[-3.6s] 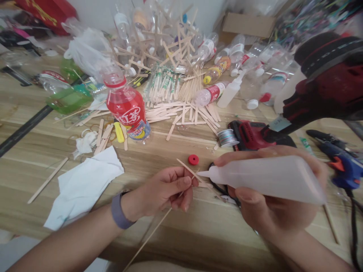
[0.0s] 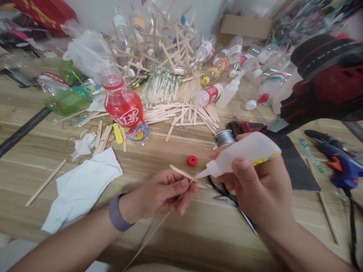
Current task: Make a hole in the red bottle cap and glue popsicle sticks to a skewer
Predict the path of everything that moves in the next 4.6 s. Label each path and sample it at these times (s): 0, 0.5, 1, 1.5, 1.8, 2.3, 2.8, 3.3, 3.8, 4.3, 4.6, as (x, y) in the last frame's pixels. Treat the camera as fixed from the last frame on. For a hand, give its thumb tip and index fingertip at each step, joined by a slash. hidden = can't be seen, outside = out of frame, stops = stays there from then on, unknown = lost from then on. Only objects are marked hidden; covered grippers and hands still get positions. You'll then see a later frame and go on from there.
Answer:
white glue bottle with yellow label: (243, 154) (232, 150) (227, 152) (234, 152) (236, 153) (237, 154) (240, 154) (251, 159) (257, 161) stops
skewer with crosswise popsicle stick: (191, 182) (193, 190) (194, 194) (192, 190) stops
left hand: (194, 180)/(193, 196) (192, 190)/(191, 206) (194, 194)/(190, 212) (190, 191)/(186, 204) (189, 194)/(185, 207) (190, 196)/(182, 208) (188, 191)/(186, 207) (189, 193)/(184, 203) (194, 191)/(191, 202) (193, 191)/(192, 202) (190, 191)/(189, 204)
right hand: (234, 154)/(238, 143) (233, 145)/(225, 156) (232, 147)/(218, 146) (239, 148)/(228, 148) (240, 153)/(227, 146) (240, 155)/(228, 146) (242, 157)/(229, 145) (252, 167)/(243, 145) (251, 172)/(248, 145) (250, 169)/(246, 146) (252, 172)/(249, 147)

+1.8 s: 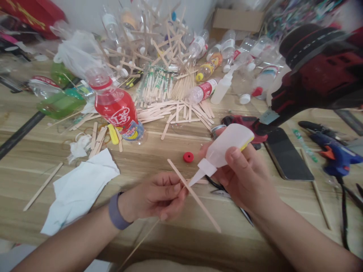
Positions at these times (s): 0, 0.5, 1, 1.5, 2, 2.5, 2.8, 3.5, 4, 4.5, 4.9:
white glue bottle with yellow label: (226, 147) (226, 147) (229, 147) (239, 150) (244, 152) (242, 153) (244, 153) (237, 152) (237, 152) (238, 153) (242, 153)
left hand: (183, 188)/(180, 202) (184, 191)/(177, 203) (182, 187)/(181, 202) (183, 188)/(179, 198) (187, 186)/(186, 197) (186, 186)/(187, 197) (184, 186)/(184, 198) (185, 188)/(187, 207) (185, 190)/(184, 201) stops
right hand: (228, 146)/(218, 140) (229, 148)/(219, 140) (230, 149)/(219, 139) (238, 159)/(231, 138) (237, 163)/(236, 138) (236, 160)/(234, 138) (238, 163)/(237, 139) (236, 158)/(230, 141) (236, 158)/(228, 143) (236, 159)/(229, 140) (240, 162)/(234, 140)

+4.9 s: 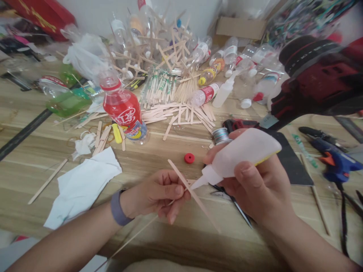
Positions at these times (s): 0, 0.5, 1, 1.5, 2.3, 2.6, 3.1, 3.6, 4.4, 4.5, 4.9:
left hand: (186, 188)/(186, 200) (186, 189)/(187, 204) (185, 191)/(187, 205) (187, 192)/(184, 202) (189, 192)/(182, 198) (186, 189)/(184, 198) (185, 189)/(186, 200) (185, 187)/(183, 202) (187, 193)/(183, 211) stops
right hand: (238, 161)/(234, 141) (235, 161)/(232, 140) (234, 157)/(227, 143) (233, 156)/(227, 144) (233, 160)/(228, 141) (236, 161)/(232, 141) (237, 162)/(233, 141) (241, 164)/(236, 141) (238, 163)/(231, 143) stops

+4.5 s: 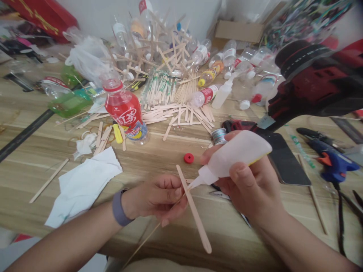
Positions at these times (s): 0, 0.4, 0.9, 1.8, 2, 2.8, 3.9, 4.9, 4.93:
white glue bottle with yellow label: (234, 155) (232, 154) (232, 155) (242, 155) (238, 156) (237, 156) stops
left hand: (186, 190)/(182, 208) (186, 191)/(182, 208) (184, 192)/(182, 205) (185, 186)/(177, 192) (185, 187)/(177, 192) (185, 185)/(183, 203) (186, 191)/(182, 200) (187, 188)/(179, 196) (187, 188)/(180, 196)
right hand: (233, 160)/(228, 143) (235, 161)/(227, 143) (234, 162)/(224, 143) (236, 162)/(236, 144) (233, 162)/(232, 144) (231, 159)/(230, 142) (232, 159)/(229, 143) stops

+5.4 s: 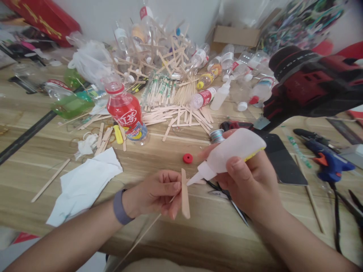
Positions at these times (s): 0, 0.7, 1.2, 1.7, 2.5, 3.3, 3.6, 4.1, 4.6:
white glue bottle with yellow label: (231, 152) (224, 129) (192, 137) stops
skewer with crosswise popsicle stick: (183, 189) (183, 188) (184, 189) (183, 187) (190, 186) (192, 184) (192, 184) (192, 186) (193, 190)
wooden popsicle stick: hidden (196, 185) (196, 185) (196, 185) (199, 161) (194, 172) (194, 173) (191, 179) (194, 184)
left hand: (181, 183)/(181, 197) (181, 186)/(184, 196) (182, 189)/(182, 199) (181, 185)/(182, 194) (191, 182)/(192, 197) (196, 181)/(193, 199) (195, 180)/(193, 199) (195, 181)/(193, 199) (195, 183)/(190, 200)
right hand: (229, 153)/(226, 140) (228, 130)/(219, 130) (187, 144)/(190, 139) (200, 162)/(197, 159) (204, 176)/(198, 171) (202, 185)/(198, 189) (203, 187)/(198, 188) (201, 191)/(195, 189) (199, 198)/(193, 191)

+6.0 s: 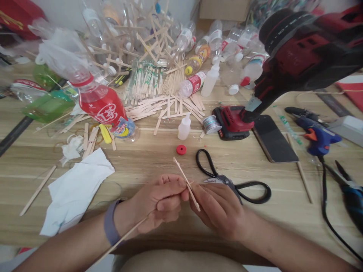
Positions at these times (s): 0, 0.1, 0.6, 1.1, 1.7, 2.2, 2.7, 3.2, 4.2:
skewer with crosswise popsicle stick: (187, 186) (187, 187) (186, 183) (184, 183) (188, 192) (188, 196) (188, 198) (185, 204) (185, 205)
wooden popsicle stick: (187, 181) (187, 182) (181, 173) (182, 174) (184, 181) (184, 184) (184, 185) (182, 191) (182, 191)
left hand: (190, 181)/(184, 199) (190, 181)/(185, 200) (186, 179)/(184, 194) (188, 178)/(187, 192) (190, 186)/(187, 197) (191, 191)/(186, 202) (191, 191)/(188, 202) (192, 196)/(183, 213) (189, 202)/(184, 215)
right hand: (194, 198)/(186, 188) (198, 199)/(187, 189) (194, 191)/(186, 180) (193, 191)/(191, 193) (194, 201)/(194, 204) (195, 207)/(194, 210) (195, 206)/(193, 209) (195, 212)/(190, 213) (195, 215)/(189, 213)

